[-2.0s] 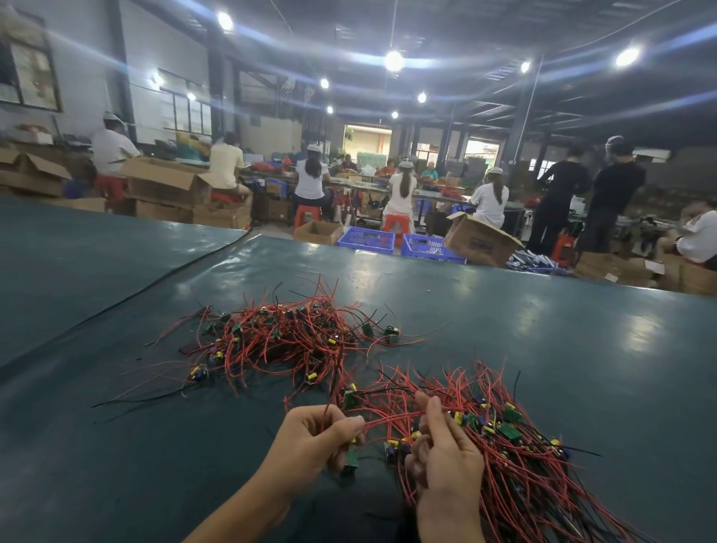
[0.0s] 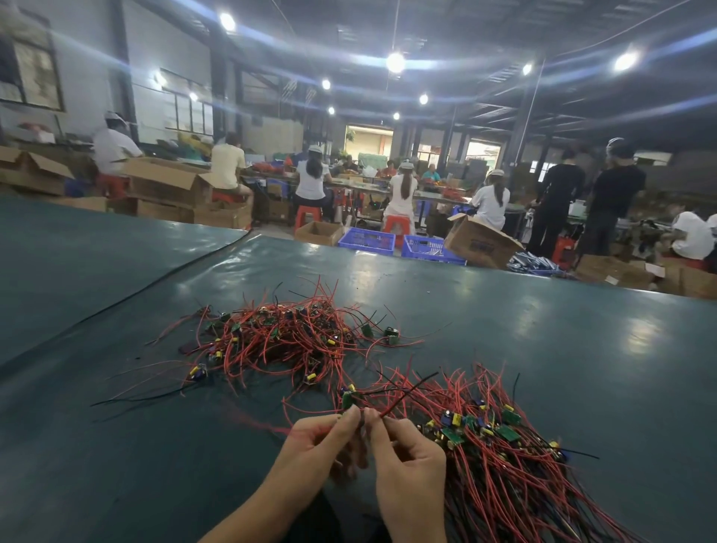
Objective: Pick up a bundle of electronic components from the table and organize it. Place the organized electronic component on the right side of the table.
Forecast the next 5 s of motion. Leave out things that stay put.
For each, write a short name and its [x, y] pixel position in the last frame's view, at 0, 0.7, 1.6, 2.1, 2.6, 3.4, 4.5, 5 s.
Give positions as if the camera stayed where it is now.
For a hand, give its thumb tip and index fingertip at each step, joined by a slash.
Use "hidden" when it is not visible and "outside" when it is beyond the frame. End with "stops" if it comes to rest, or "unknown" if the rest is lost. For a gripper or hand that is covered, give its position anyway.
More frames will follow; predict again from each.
small circuit board with red and black wires: [361, 419] [354, 418] [395, 413] [419, 434] hidden hidden hidden hidden
small circuit board with red and black wires: hidden hidden hidden [341, 455] [356, 426] [373, 431] [345, 426] [348, 416]
left hand: [373, 406]/[373, 458] [358, 403]/[364, 450] [383, 447]/[373, 460] [359, 461]/[354, 432] [363, 435]/[363, 402] [346, 408]/[348, 456] [345, 398]/[339, 423] [361, 426]/[352, 404]
right hand: [366, 412]/[354, 423] [389, 402]/[375, 413] [406, 402]/[391, 412] [424, 395]/[413, 397] [397, 403]/[386, 405] [388, 407]/[376, 418] [378, 408]/[376, 430] [360, 414]/[346, 426]

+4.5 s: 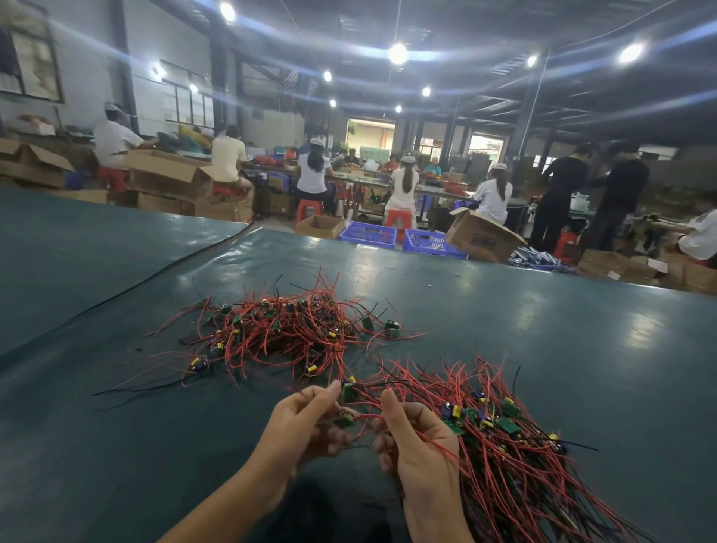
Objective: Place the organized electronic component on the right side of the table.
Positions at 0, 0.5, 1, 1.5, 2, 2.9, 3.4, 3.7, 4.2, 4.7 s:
small circuit board with red and black wires: [345, 416] [348, 407] [343, 397] [349, 410] [314, 378] [351, 456] [344, 472] [345, 472] [352, 468] [352, 455]
left hand: [345, 389]/[339, 414] [361, 417]/[352, 395] [352, 393]/[353, 421] [367, 409]/[372, 435] [324, 372]/[327, 406] [371, 453]/[339, 478] [371, 482]/[349, 491] [373, 477]/[342, 486] [378, 453]/[360, 471] [379, 443]/[361, 464]
right hand: [378, 399]/[377, 421] [361, 405]/[347, 416] [397, 394]/[380, 394] [366, 402]/[344, 422] [401, 395]/[369, 401] [353, 434]/[331, 446] [342, 454]/[325, 456] [354, 413]/[337, 442] [372, 407]/[357, 428] [388, 397]/[363, 420]

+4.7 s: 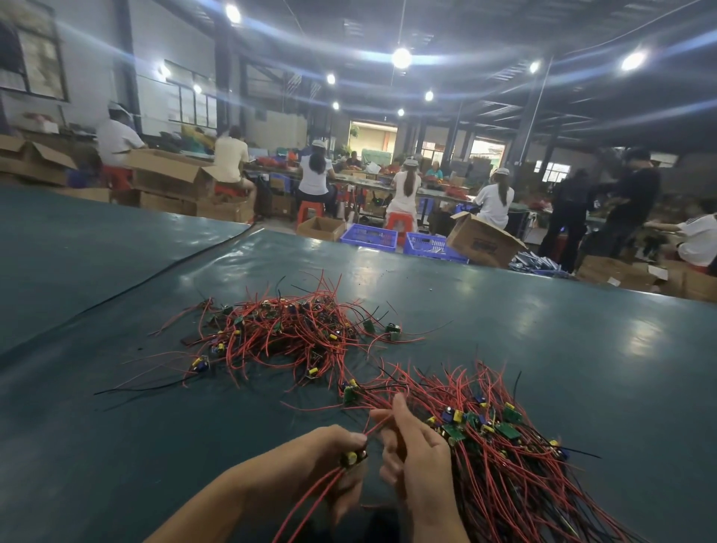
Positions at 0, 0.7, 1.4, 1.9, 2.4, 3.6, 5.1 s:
small circuit board with red and black wires: [353, 458] [352, 485] [359, 452] [362, 448] [360, 446] [356, 458] [389, 448]
left hand: [380, 446]/[362, 467] [395, 471]/[372, 514] [373, 418]/[350, 488] [378, 419]/[365, 484] [374, 413]/[355, 485] [376, 427]/[367, 461] [299, 402]/[296, 366]
right hand: [390, 400]/[364, 423] [396, 406]/[376, 423] [371, 410]/[354, 434] [360, 410]/[345, 441] [357, 414]/[348, 447] [366, 414]/[353, 432] [356, 431]/[362, 406]

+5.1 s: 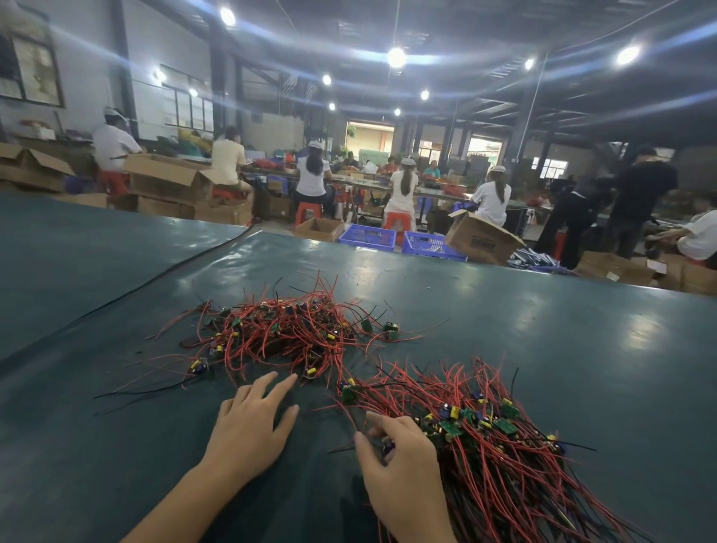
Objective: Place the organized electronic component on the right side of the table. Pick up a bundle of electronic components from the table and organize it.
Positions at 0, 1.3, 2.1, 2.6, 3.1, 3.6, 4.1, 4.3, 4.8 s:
small circuit board with red and black wires: hidden [337, 442] [339, 420] [345, 418] [352, 429] [347, 426] [351, 429] [355, 437] [338, 419]
left hand: [298, 402]/[294, 366] [361, 425]/[366, 409] [356, 441]/[361, 404] [340, 391]/[368, 413] [352, 407]/[376, 440] [356, 408]/[358, 447] [362, 405]/[366, 441] [369, 415]/[367, 455] [353, 408]/[345, 447]
right hand: [354, 429]/[359, 405] [337, 446]/[330, 434] [396, 397]/[373, 395] [371, 407]/[361, 405] [372, 411]/[361, 423] [387, 402]/[367, 414] [357, 405]/[341, 423] [369, 406]/[353, 421] [431, 396]/[418, 393]

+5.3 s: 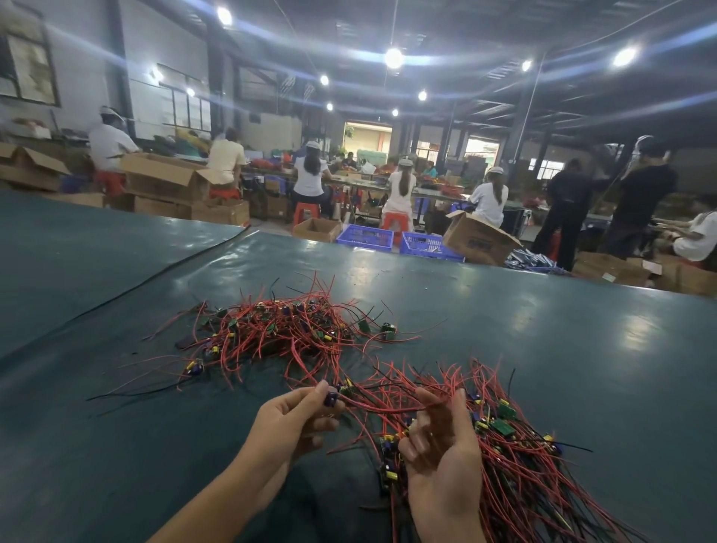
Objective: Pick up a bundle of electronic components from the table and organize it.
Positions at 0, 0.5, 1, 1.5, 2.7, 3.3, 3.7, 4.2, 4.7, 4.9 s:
small circuit board with red and black wires: [332, 397] [342, 422] [365, 434] [359, 418] [340, 409] [337, 403] [334, 411] [343, 422] [387, 445] [390, 443]
left hand: [329, 388]/[340, 399] [349, 402]/[364, 403] [386, 467]/[388, 451] [358, 404]/[386, 424] [353, 405]/[354, 448] [337, 394]/[337, 433] [326, 403]/[347, 430] [317, 391]/[364, 437] [381, 487]/[389, 462] [365, 472]/[375, 427]
right hand: [456, 392]/[409, 393] [361, 407]/[343, 416] [374, 402]/[359, 412] [370, 402]/[351, 409] [410, 397]/[392, 415] [408, 401]/[395, 403] [402, 405]/[389, 402] [397, 405]/[395, 393] [399, 408]/[392, 399] [410, 408]/[399, 403]

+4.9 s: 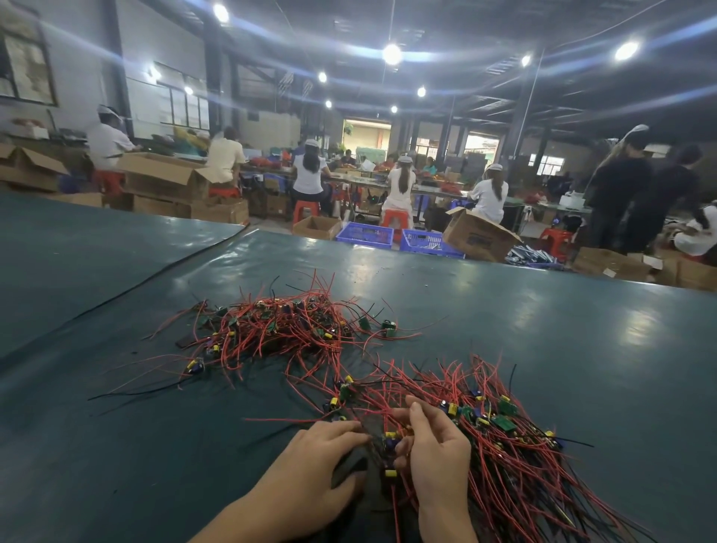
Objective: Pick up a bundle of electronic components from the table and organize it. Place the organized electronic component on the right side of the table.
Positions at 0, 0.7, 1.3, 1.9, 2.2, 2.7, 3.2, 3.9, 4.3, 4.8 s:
small circuit board with red and black wires: [332, 404] [311, 392] [311, 392] [311, 392] [314, 395] [318, 398] [316, 395] [359, 427] [347, 428] [349, 422]
left hand: [366, 468]/[376, 423] [312, 413]/[314, 374] [355, 430]/[361, 426] [384, 477]/[389, 477] [344, 435]/[340, 384] [328, 422]/[330, 391] [327, 403]/[324, 388] [344, 389]/[354, 455] [332, 387]/[364, 412] [353, 406]/[360, 410]
right hand: [411, 405]/[400, 400] [387, 410]/[379, 416] [355, 411]/[341, 428] [387, 408]/[385, 399] [359, 417]/[357, 404] [347, 427]/[341, 418] [348, 418]/[341, 434] [370, 401]/[349, 420] [371, 405]/[355, 428] [356, 410]/[349, 417]

